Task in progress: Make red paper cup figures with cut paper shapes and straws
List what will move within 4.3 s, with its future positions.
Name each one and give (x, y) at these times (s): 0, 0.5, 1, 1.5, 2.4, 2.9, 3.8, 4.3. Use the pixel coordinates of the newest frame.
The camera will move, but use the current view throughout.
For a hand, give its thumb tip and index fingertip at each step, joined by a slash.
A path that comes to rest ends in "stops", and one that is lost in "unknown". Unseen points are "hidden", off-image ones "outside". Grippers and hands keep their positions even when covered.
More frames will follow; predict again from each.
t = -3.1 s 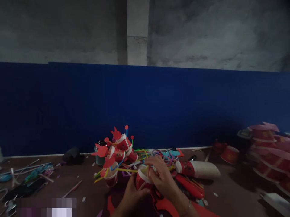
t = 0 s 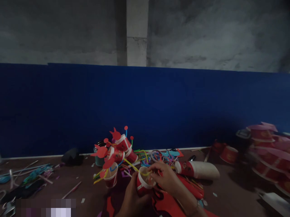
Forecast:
red paper cup with yellow straw: (145, 181) (152, 193) (148, 187) (143, 176) (144, 177) (144, 178) (145, 179) (141, 180)
left hand: (153, 193)/(145, 172) (155, 203)/(150, 180) (151, 198)/(146, 176) (147, 186)/(139, 169) (146, 186)/(135, 166) (149, 188)/(138, 167) (136, 185)/(144, 189) (131, 186)/(136, 176)
right hand: (153, 174)/(147, 171) (145, 177)/(144, 179) (146, 171)/(143, 166) (148, 184)/(144, 167) (144, 190)/(145, 171) unknown

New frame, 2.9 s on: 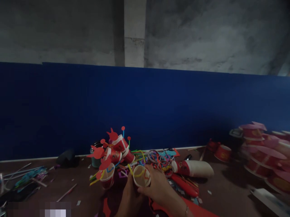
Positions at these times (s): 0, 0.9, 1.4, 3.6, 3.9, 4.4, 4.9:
red paper cup with yellow straw: (141, 178) (142, 179) (138, 180) (131, 175) (131, 176) stops
black-handled scissors: hidden hidden hidden hidden (160, 199) (151, 195) (151, 195)
left hand: (145, 188)/(135, 167) (133, 185)/(141, 189) (127, 186)/(133, 177) (133, 180)/(128, 172) (133, 181)/(130, 172) (135, 184)/(131, 173) (134, 183)/(130, 172)

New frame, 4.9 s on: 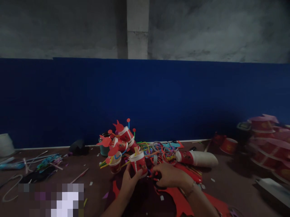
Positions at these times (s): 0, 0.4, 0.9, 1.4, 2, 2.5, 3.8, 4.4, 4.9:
red paper cup with yellow straw: (139, 164) (139, 164) (139, 164) (140, 164) (144, 171) (143, 175) (144, 172) (139, 167) (136, 165)
black-handled scissors: (156, 179) (157, 179) (158, 182) (160, 184) stops
left hand: (140, 169)/(136, 160) (142, 170)/(137, 161) (142, 170)/(135, 161) (143, 172)/(134, 159) (139, 175)/(140, 163) (136, 171)/(140, 168) (151, 182)/(146, 166) (143, 170)/(138, 165) (135, 166)/(130, 164)
right hand: (159, 184)/(152, 180) (160, 186)/(154, 182) (163, 189)/(156, 180) (152, 173)/(157, 177) (150, 167)/(145, 168) (148, 171)/(140, 164) (149, 163)/(144, 158) (160, 146)/(158, 143) (171, 174)/(167, 173)

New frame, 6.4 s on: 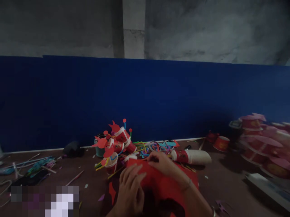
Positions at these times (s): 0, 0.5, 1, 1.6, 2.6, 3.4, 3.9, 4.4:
red paper sheet: (159, 183) (157, 193) (157, 201) stops
small clear tape roll: (151, 160) (151, 160) (148, 159) (139, 194) stops
right hand: (151, 164)/(147, 165) (155, 162)/(153, 159) (149, 163)/(145, 155) (142, 201)/(132, 181) (149, 168)/(146, 168) (154, 155)/(151, 155) unknown

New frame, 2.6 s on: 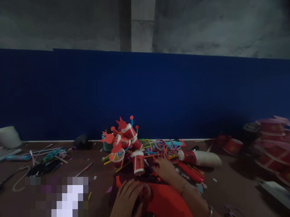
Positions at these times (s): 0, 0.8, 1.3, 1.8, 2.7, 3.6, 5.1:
white marker with purple end: hidden (156, 148) (156, 148) (157, 148) (158, 158) (134, 171) (134, 171)
left hand: (137, 201)/(142, 186) (137, 202)/(140, 183) (137, 203)/(140, 184) (137, 205)/(141, 185) (146, 207)/(148, 188) unknown
right hand: (154, 166)/(152, 165) (160, 153)/(156, 153) unknown

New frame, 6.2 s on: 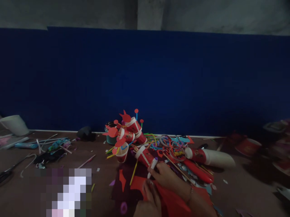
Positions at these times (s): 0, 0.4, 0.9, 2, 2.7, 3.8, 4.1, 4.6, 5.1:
white marker with purple end: (152, 168) (159, 172) (170, 194) outside outside outside (167, 206) (171, 192) (171, 184)
left hand: (146, 199)/(153, 186) (146, 194)/(150, 183) (148, 189)/(151, 192) (148, 187)/(148, 192) (149, 191)/(152, 192) (151, 190)/(151, 193) (153, 190)/(152, 193) (156, 195)/(152, 194) (148, 192)/(149, 197)
right hand: (149, 168)/(151, 176) (154, 171)/(155, 179) (160, 189)/(160, 194) outside/(144, 216) (146, 212)/(137, 204) outside/(149, 213) (159, 206)/(154, 204) (163, 192)/(159, 196) (166, 183)/(164, 188)

